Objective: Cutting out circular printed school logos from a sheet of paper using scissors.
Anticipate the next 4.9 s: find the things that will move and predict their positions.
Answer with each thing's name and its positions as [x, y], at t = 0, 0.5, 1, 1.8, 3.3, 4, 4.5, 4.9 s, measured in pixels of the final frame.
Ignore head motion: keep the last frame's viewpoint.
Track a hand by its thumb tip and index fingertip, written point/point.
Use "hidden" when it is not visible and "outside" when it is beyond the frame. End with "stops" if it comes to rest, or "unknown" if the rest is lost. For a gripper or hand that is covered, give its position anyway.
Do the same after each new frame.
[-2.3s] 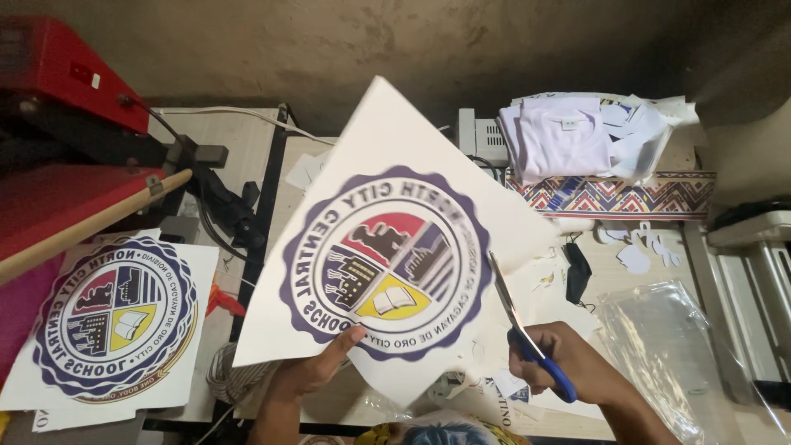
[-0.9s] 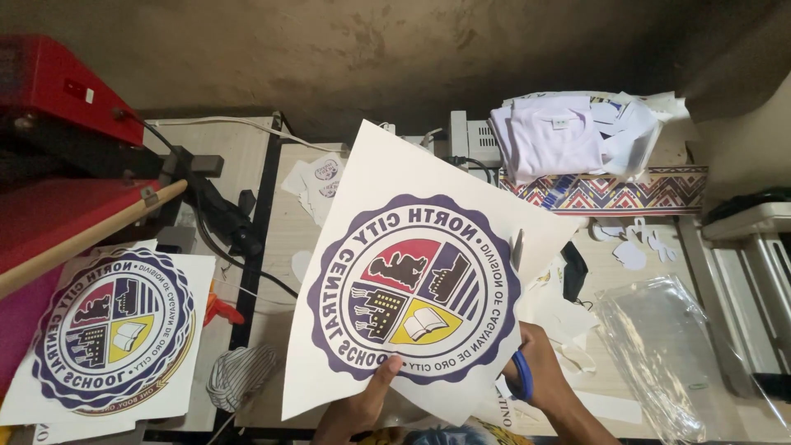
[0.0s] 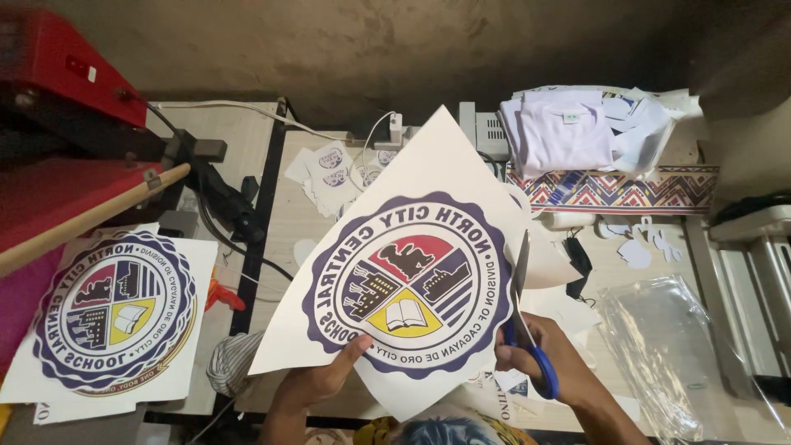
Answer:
white paper sheet with round school logo: [408, 283] [402, 292] [404, 296] [411, 302] [410, 310] [394, 310] [392, 306] [413, 266]
blue-handled scissors: [519, 324] [527, 336] [524, 343] [518, 341] [519, 341] [539, 344] [545, 347] [521, 334]
left hand: [363, 339]/[362, 318] [350, 337]/[354, 310] [352, 339]/[359, 317] [365, 349]/[370, 332] [357, 350]/[360, 321] [333, 340]/[342, 310] [322, 335]/[338, 308] [350, 354]/[388, 296]
right hand: [499, 351]/[500, 346] [526, 373]/[532, 372] [522, 379]/[524, 376] [496, 362]/[503, 372] [501, 367]/[503, 370] [539, 378]/[554, 380] [541, 382]/[549, 382] [513, 366]/[521, 366]

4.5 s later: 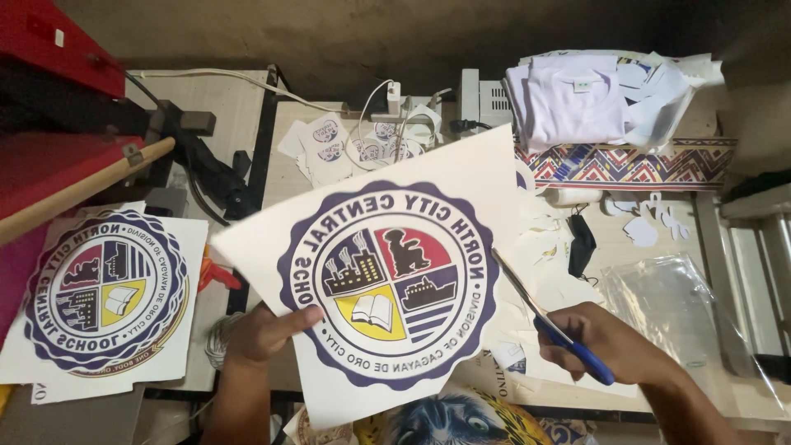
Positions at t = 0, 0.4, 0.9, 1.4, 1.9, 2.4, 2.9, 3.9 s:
white paper sheet with round school logo: [389, 282] [411, 241] [406, 227] [416, 248] [419, 249] [417, 254] stops
blue-handled scissors: [545, 321] [521, 309] [522, 307] [517, 309] [517, 308] [515, 310] [514, 316] [520, 307]
left hand: [318, 311]/[334, 284] [346, 329]/[385, 271] [393, 304]/[390, 283] [397, 317]/[406, 309] [400, 319]/[413, 312] [407, 322]/[425, 325] [420, 333]/[437, 336] [393, 325]/[393, 307]
right hand: [540, 357]/[548, 357] [512, 340]/[520, 341] [510, 337]/[518, 338] [505, 341]/[507, 339] [504, 339]/[504, 334] [500, 339]/[501, 337] [486, 330]/[480, 330] [496, 326]/[495, 331]

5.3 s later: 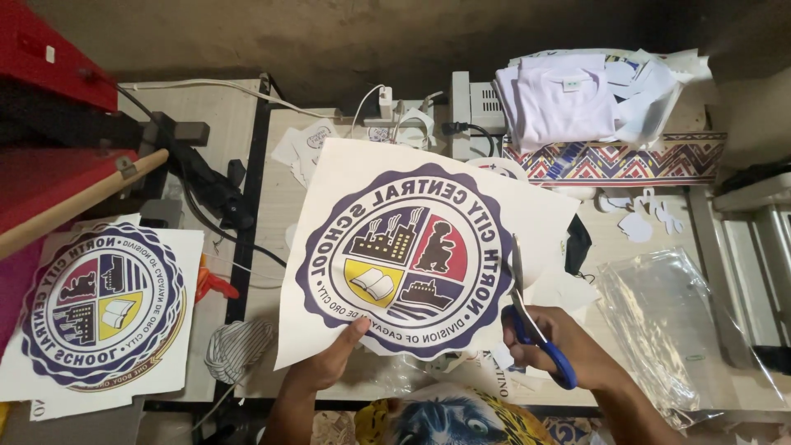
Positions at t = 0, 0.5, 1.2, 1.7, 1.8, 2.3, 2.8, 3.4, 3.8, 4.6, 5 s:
white paper sheet with round school logo: [407, 267] [408, 270] [421, 272] [409, 270] [415, 276] [408, 274] [395, 277] [394, 278] [404, 289] [420, 289] [418, 291]
left hand: [363, 319]/[370, 301] [371, 325]/[373, 303] [392, 333]/[393, 317] [372, 327]/[376, 306] [372, 329]/[376, 310] [362, 326]/[365, 303] [337, 320]/[341, 294] [339, 320]/[341, 293] [345, 328]/[352, 300] [373, 336]/[378, 310] [371, 336]/[376, 316]
right hand: [513, 353]/[511, 344] [504, 347]/[508, 348] [487, 331]/[486, 329] [500, 333]/[504, 342] [503, 335]/[503, 334] [511, 335]/[509, 334] [532, 353]/[545, 350] [533, 355]/[545, 356] [519, 361]/[518, 349] [499, 339]/[492, 333] [503, 332]/[495, 329]

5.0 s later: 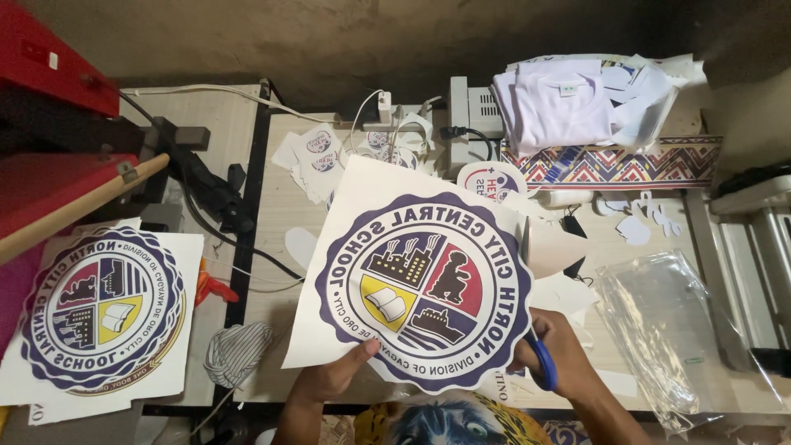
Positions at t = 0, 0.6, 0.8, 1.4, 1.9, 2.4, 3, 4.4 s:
white paper sheet with round school logo: [420, 294] [404, 292] [400, 293] [395, 262] [404, 254] [405, 271] [403, 272] [424, 297]
blue-handled scissors: [530, 319] [538, 317] [546, 320] [512, 322] [517, 322] [515, 326] [522, 323] [527, 325]
left hand: [374, 340]/[378, 319] [346, 330]/[350, 299] [340, 328]/[343, 295] [364, 329]/[368, 289] [390, 312]/[398, 300] [376, 319]/[382, 306] [373, 321]/[380, 309] [416, 351]/[431, 358]
right hand: [505, 335]/[497, 332] [529, 346]/[541, 354] [547, 356]/[563, 357] [505, 355]/[513, 357] [502, 348]/[513, 355] [501, 359]/[504, 352] [514, 359]/[520, 358] [496, 339]/[487, 335]

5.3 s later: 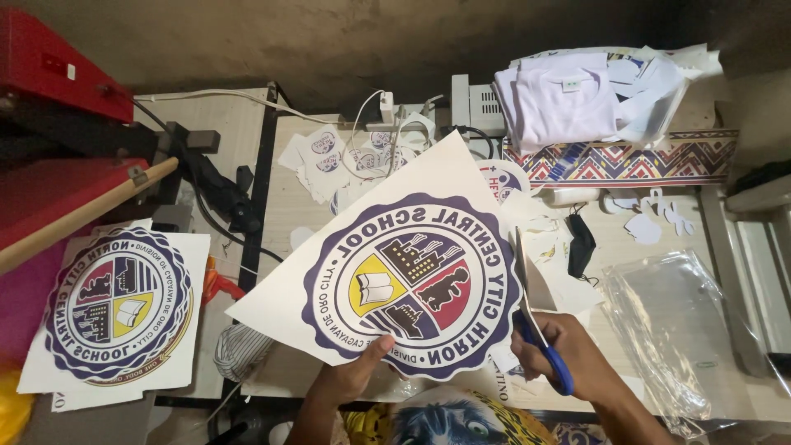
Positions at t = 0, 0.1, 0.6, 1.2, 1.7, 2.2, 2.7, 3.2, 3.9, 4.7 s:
white paper sheet with round school logo: [412, 288] [408, 290] [409, 292] [405, 292] [402, 285] [423, 255] [422, 278] [423, 283] [425, 287] [414, 282]
left hand: [388, 335]/[397, 325] [383, 333]/[392, 320] [373, 332]/[383, 314] [367, 333]/[377, 316] [355, 329]/[366, 309] [387, 321]/[384, 285] [385, 320]/[389, 311] [394, 328]/[401, 318] [403, 336]/[405, 324] [379, 325]/[384, 311]
right hand: [516, 346]/[519, 351] [516, 347]/[523, 355] [523, 361]/[530, 361] [543, 366]/[545, 359] [542, 366]/[547, 360] [516, 354]/[525, 352] [523, 358]/[528, 353] [516, 354]/[516, 350] [498, 337]/[493, 331] [518, 355]/[521, 354]

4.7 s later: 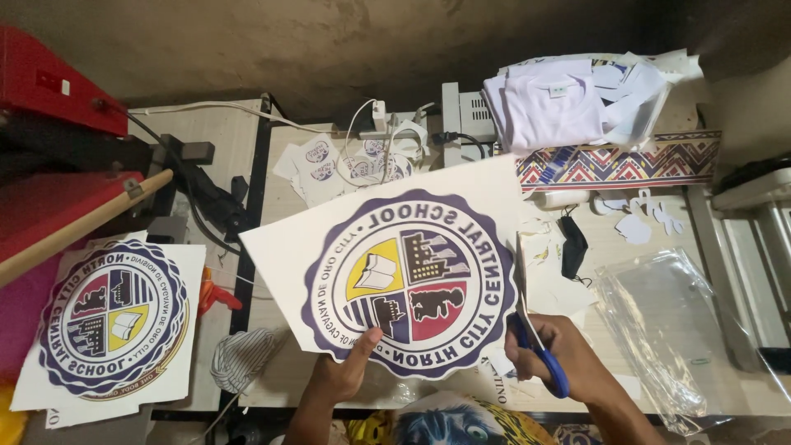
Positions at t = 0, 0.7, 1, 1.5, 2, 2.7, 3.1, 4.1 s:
white paper sheet with round school logo: [407, 286] [404, 288] [398, 291] [401, 292] [414, 292] [425, 298] [418, 300] [397, 302]
blue-handled scissors: [523, 320] [529, 320] [541, 324] [540, 324] [527, 318] [531, 321] [532, 321] [562, 326]
left hand: [373, 330]/[379, 316] [365, 330]/[368, 313] [354, 328]/[357, 311] [356, 326]/[360, 307] [369, 328]/[377, 314] [389, 340]/[394, 324] [377, 337]/[382, 321] [346, 330]/[353, 317]
right hand: [512, 355]/[515, 354] [526, 359]/[529, 358] [547, 375]/[551, 363] [542, 370]/[549, 367] [521, 357]/[523, 354] [500, 341]/[500, 343] [515, 341]/[518, 354] [570, 364]/[577, 364]

